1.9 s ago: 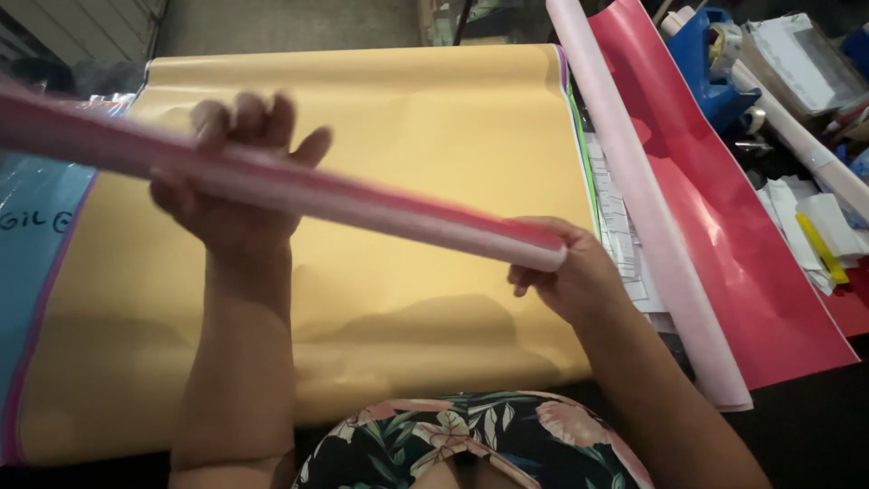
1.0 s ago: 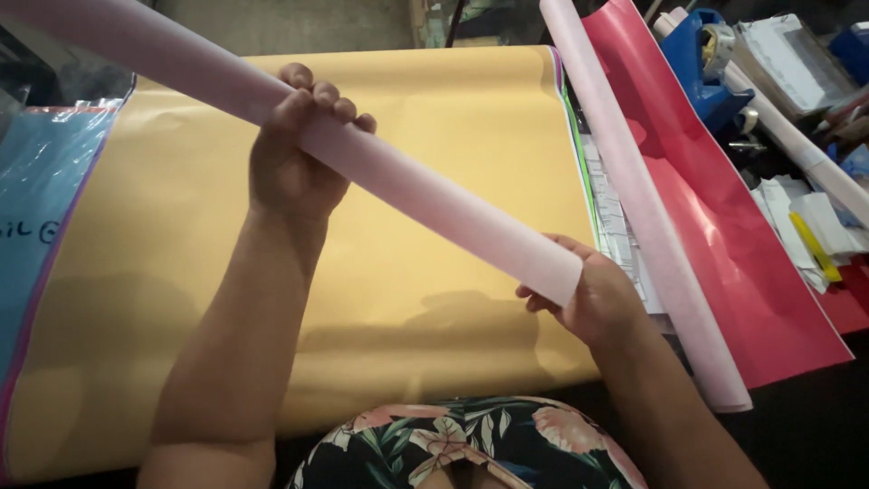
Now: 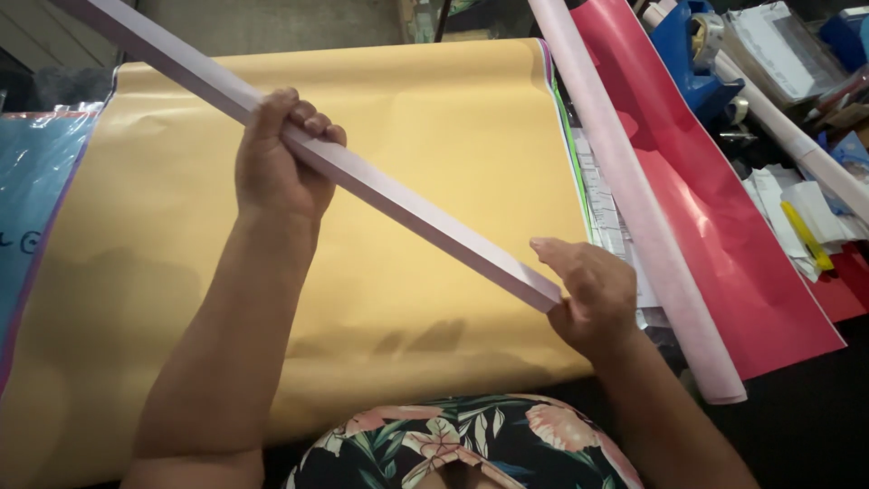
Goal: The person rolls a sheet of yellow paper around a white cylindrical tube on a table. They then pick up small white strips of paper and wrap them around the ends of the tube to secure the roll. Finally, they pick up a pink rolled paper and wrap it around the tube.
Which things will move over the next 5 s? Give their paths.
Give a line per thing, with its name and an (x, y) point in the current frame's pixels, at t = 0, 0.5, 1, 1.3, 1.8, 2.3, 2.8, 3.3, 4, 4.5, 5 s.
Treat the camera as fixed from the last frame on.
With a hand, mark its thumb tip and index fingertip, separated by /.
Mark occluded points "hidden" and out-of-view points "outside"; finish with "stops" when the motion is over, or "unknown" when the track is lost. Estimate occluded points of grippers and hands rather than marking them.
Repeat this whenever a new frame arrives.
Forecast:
pale pink rolled paper tube: (299, 139) (297, 143) (308, 143) (297, 135) (302, 143) (293, 145) (294, 143) (284, 140) (282, 199) (247, 123) (423, 178)
left hand: (295, 92)/(284, 107) (284, 96)/(269, 109) (305, 102)/(285, 111) (294, 94)/(276, 101) (290, 103)/(277, 116) (278, 99)/(261, 121) (278, 94)/(260, 113) (259, 84)/(246, 98) (183, 166)/(180, 143) (242, 7)/(231, 30) (460, 175)/(429, 177)
right hand: (545, 268)/(538, 249) (522, 286)/(498, 281) (530, 275)/(525, 255) (515, 289)/(503, 279) (528, 289)/(516, 269) (554, 281)/(535, 272) (532, 277)/(538, 272) (534, 297)/(530, 274) (513, 306)/(492, 320) (614, 237)/(622, 240) (614, 231)/(621, 231)

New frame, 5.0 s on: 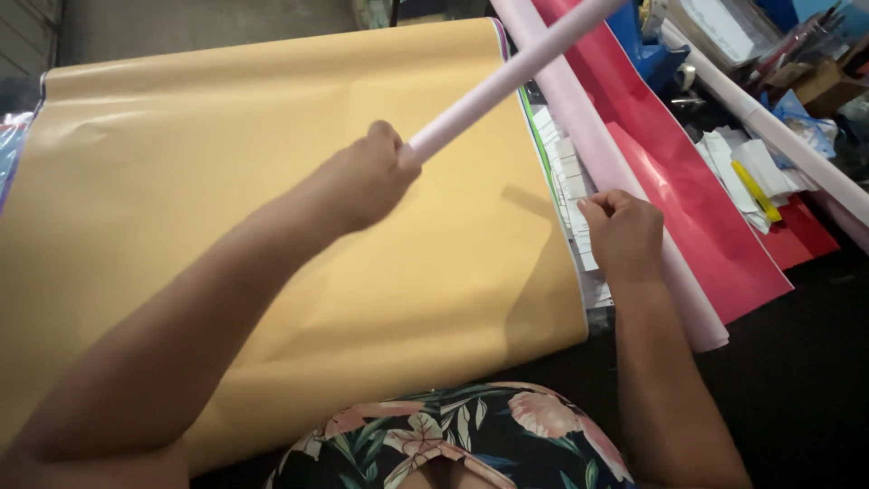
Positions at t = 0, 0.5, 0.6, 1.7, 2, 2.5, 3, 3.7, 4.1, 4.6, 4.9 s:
pale pink rolled paper tube: (387, 166) (413, 189) (421, 187) (461, 210) (461, 215) (462, 222) (470, 210) (459, 201) (448, 177) (458, 178) (464, 183)
small white printed paper strip: (570, 177) (553, 184) (520, 195) (464, 231) (463, 227) (461, 226) (472, 221) (460, 201) (448, 177) (460, 178) (467, 182)
left hand: (424, 159)/(394, 165) (431, 195)/(410, 169) (432, 198)/(417, 139) (461, 200)/(446, 244) (458, 193)/(439, 243) (461, 200)/(439, 255) (470, 192)/(455, 204) (468, 221)/(456, 218) (445, 200)/(445, 210) (468, 203)/(462, 207) (474, 205)/(468, 210)
right hand: (582, 204)/(589, 204) (564, 200)/(562, 205) (531, 207)/(532, 215) (467, 225)/(472, 215) (470, 238)/(478, 228) (467, 239)/(469, 220) (482, 221)/(491, 208) (487, 231)/(492, 225) (744, 121)/(741, 127) (682, 97)/(686, 111) (692, 93)/(695, 94)

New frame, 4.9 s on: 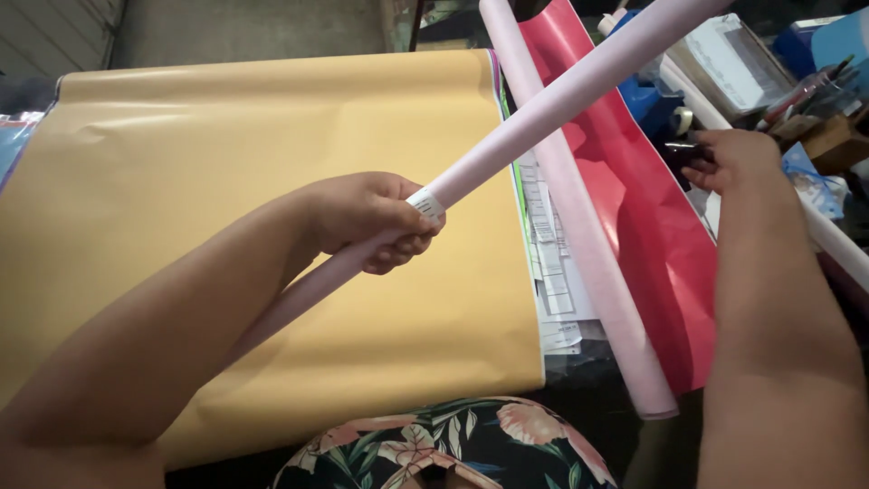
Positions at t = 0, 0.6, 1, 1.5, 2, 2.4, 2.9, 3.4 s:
pale pink rolled paper tube: (424, 208) (429, 203) (425, 202) (423, 194) (406, 193) (393, 199) (387, 255) (449, 273)
small white printed paper strip: (426, 208) (430, 203) (428, 202) (425, 193) (412, 192) (403, 197) (390, 254) (413, 275)
left hand: (431, 231)/(425, 236) (434, 228)/(429, 231) (430, 227)/(428, 228) (425, 228)/(442, 215) (405, 227)/(427, 213) (396, 235)/(418, 217) (386, 304)/(408, 289) (418, 317)/(396, 303)
right hand: (696, 133)/(700, 135) (696, 149)/(704, 142) (682, 181)/(709, 174) (469, 235)/(470, 229) (425, 210)/(435, 214) (415, 208)/(433, 218) (431, 199)/(484, 191) (488, 284)/(484, 260)

